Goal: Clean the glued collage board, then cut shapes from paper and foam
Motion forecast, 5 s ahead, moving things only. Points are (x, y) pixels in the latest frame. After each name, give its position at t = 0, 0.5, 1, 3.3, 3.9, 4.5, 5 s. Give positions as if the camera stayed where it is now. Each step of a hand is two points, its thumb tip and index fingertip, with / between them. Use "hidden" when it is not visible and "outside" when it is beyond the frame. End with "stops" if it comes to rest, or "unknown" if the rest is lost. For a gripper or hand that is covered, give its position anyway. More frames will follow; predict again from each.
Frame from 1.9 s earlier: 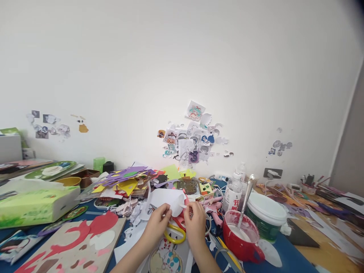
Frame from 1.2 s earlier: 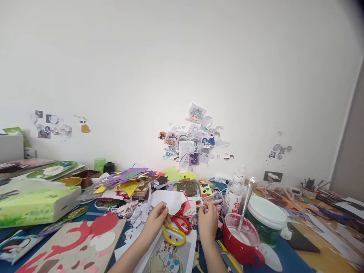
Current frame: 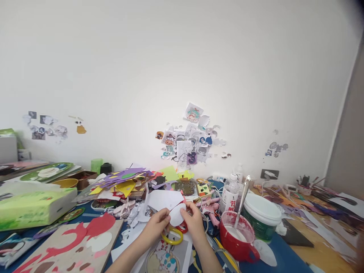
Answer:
white paper circle template: (177, 215) (178, 215) (177, 213) hidden (187, 195) stops
light green craft sheet: (169, 173) (169, 173) (169, 173) (171, 172) (172, 167) (166, 162) (166, 160)
left hand: (174, 216)/(170, 221) (176, 216)/(171, 221) (174, 214)/(171, 221) (171, 169)/(169, 170) (170, 162)/(168, 162) (163, 155)/(164, 151) (162, 154)/(162, 143)

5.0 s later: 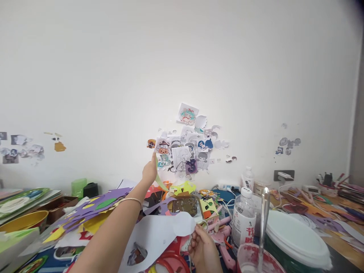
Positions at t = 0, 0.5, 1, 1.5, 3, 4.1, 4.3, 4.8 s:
white paper circle template: (184, 224) (184, 225) (171, 238) (174, 238) (149, 221) (139, 217) (146, 218) (150, 218)
light green craft sheet: (159, 174) (169, 170) (165, 213) (165, 213) (142, 199) (117, 189) (135, 190) (134, 192)
scissors with red and yellow handles: (168, 265) (168, 265) (168, 265) (168, 265) (169, 266) (178, 238) (186, 234) (193, 229)
white paper sheet with cut-out holes: (150, 238) (150, 238) (150, 238) (150, 238) (150, 238) (144, 244) (149, 244) (145, 257)
left hand: (153, 167)/(153, 153) (161, 158)/(161, 152) (155, 192)/(154, 184) (165, 226)/(163, 215) (150, 217)/(147, 213) (135, 217)/(138, 210) (142, 216)/(144, 210) unknown
right hand: (194, 224)/(196, 231) (195, 220)/(192, 215) (184, 230)/(185, 232) (185, 230)/(190, 222) outside/(170, 242) (178, 245)/(168, 248) (187, 228)/(173, 240) (203, 230)/(176, 228)

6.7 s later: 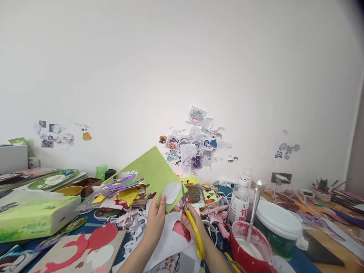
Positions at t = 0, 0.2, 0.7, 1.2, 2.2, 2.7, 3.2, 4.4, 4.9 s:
white paper circle template: (171, 193) (171, 192) (167, 193) (168, 196) (174, 201) (174, 200) (173, 200) (165, 202) (167, 200)
light green craft sheet: (152, 174) (149, 174) (146, 176) (151, 176) (159, 177) (159, 178) (164, 177) (163, 183) (173, 175)
scissors with red and yellow handles: (190, 220) (189, 219) (186, 222) (185, 223) (189, 224) (190, 224) hidden (184, 226) (184, 226)
left hand: (168, 194)/(168, 194) (170, 195)/(168, 197) (169, 195)/(169, 202) (170, 197)/(168, 203) (176, 199)/(173, 204) (176, 199)/(173, 203) (176, 200)/(174, 202) (176, 202)/(174, 213) (174, 199)/(173, 213)
right hand: (183, 215)/(179, 210) (183, 215)/(180, 211) (175, 223)/(179, 218) (178, 223)/(175, 212) (182, 215)/(178, 207) (183, 214)/(179, 208) unknown

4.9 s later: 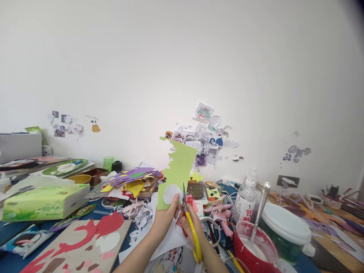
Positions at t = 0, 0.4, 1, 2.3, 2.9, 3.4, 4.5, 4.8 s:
light green craft sheet: (179, 170) (179, 171) (180, 171) (189, 177) (189, 177) (191, 178) (195, 182) (195, 182)

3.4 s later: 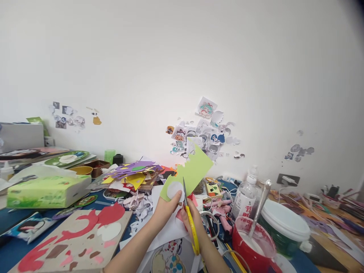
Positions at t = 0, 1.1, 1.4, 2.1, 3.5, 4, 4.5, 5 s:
white paper circle template: (175, 190) (174, 191) (175, 191) (173, 192) (175, 195) (178, 198) (176, 197) (174, 190)
light green craft sheet: (192, 173) (196, 177) (196, 177) (198, 180) (201, 194) (201, 193) (201, 201) (198, 204)
left hand: (183, 189)/(178, 195) (181, 190)/(177, 200) (180, 187)/(179, 195) (180, 187)/(179, 196) (181, 192)/(179, 200) (182, 190)/(179, 198) (181, 190)/(181, 204) (179, 187)/(178, 195)
right hand: (183, 209)/(177, 199) (184, 210)/(178, 205) (183, 211)/(181, 208) (182, 211)/(179, 209) (183, 211)/(181, 209) (184, 211)/(179, 204) unknown

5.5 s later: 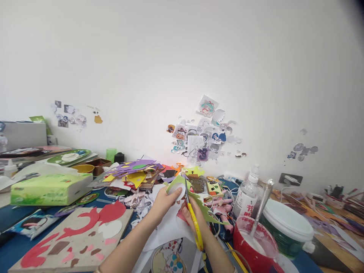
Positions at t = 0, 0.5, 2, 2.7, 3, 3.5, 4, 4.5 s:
white paper circle template: (177, 192) (174, 191) (173, 192) (173, 196) (171, 196) (169, 201) (171, 189) (174, 190)
light green craft sheet: (198, 203) (198, 204) (201, 210) (200, 207) (199, 206) (199, 202) (200, 197) (198, 195)
left hand: (184, 187)/(181, 194) (182, 187)/(179, 193) (179, 184)/(175, 190) (180, 188)/(175, 196) (179, 190)/(176, 195) (178, 194)/(177, 197) (182, 185)/(179, 192) (184, 188)/(180, 195)
right hand: (181, 208)/(180, 197) (179, 211)/(181, 203) (180, 212)/(179, 208) (180, 212)/(178, 206) (179, 215)/(177, 206) (178, 218)/(178, 212) (180, 209)/(178, 204) (183, 208)/(179, 203)

